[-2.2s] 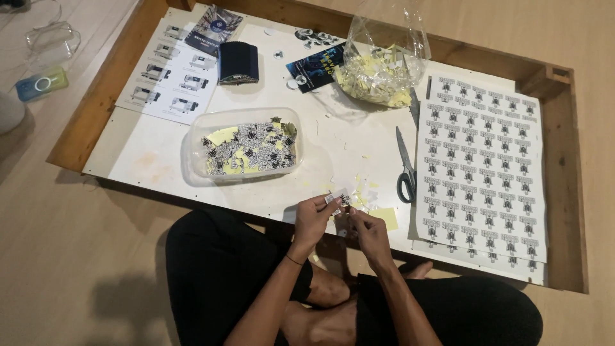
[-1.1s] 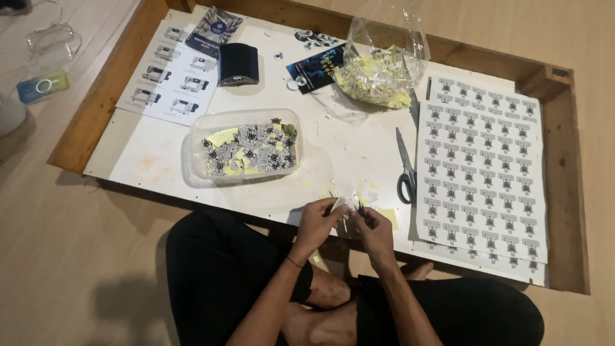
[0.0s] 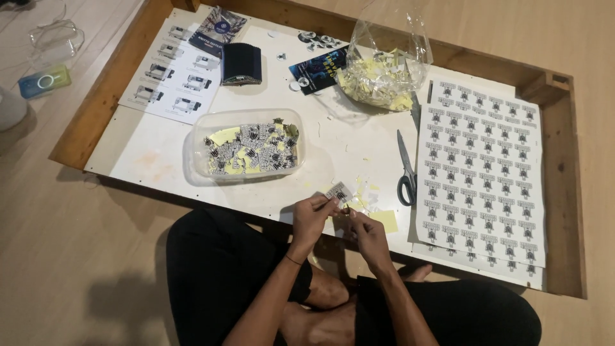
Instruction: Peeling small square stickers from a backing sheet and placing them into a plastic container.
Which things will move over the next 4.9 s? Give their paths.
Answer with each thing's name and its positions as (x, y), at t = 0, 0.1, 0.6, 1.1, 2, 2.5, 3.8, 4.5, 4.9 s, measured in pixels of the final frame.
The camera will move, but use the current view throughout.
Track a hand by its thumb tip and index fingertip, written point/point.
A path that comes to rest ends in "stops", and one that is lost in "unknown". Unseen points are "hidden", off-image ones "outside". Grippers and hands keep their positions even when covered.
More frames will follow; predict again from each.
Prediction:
small black-and-white printed sticker: (339, 194) (340, 195) (342, 197) (344, 198) (343, 199) (342, 201) (351, 204) (346, 196) (348, 197)
small dark snips: (349, 211) (349, 211) (348, 212) (348, 211) (348, 212) (349, 213) (366, 218) (349, 213) (344, 211)
right hand: (351, 212)/(342, 231) (352, 212)/(345, 232) (349, 213)/(349, 237) (351, 212)/(352, 236) (348, 211)/(352, 237) (351, 211)/(353, 236) (354, 217)/(352, 215) (355, 214)/(345, 218) (348, 211)/(347, 234)

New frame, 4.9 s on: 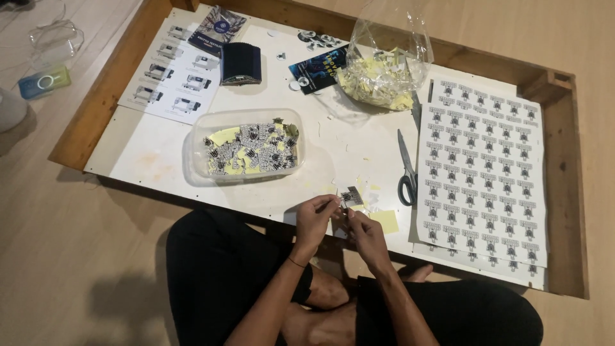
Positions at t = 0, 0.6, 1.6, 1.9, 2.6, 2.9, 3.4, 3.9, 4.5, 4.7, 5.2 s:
small black-and-white printed sticker: (350, 197) (352, 199) (355, 202) (342, 191) (346, 194) (345, 194) (343, 200) stops
small dark snips: (346, 211) (346, 212) (367, 214) (349, 210) stops
left hand: (338, 200)/(339, 199) (340, 202)/(340, 200) (346, 210)/(348, 205) (342, 205)/(338, 197) (345, 203)/(340, 197) (345, 205)/(340, 198) (342, 203)/(340, 198) stops
right hand: (349, 211)/(349, 234) (350, 211)/(352, 234) (353, 212)/(352, 214) (354, 209)/(348, 229) (351, 209)/(353, 235) (352, 209)/(354, 235) (349, 213)/(347, 237) (350, 213)/(352, 236) (351, 213)/(353, 234) (351, 212)/(352, 233) (353, 215)/(343, 227)

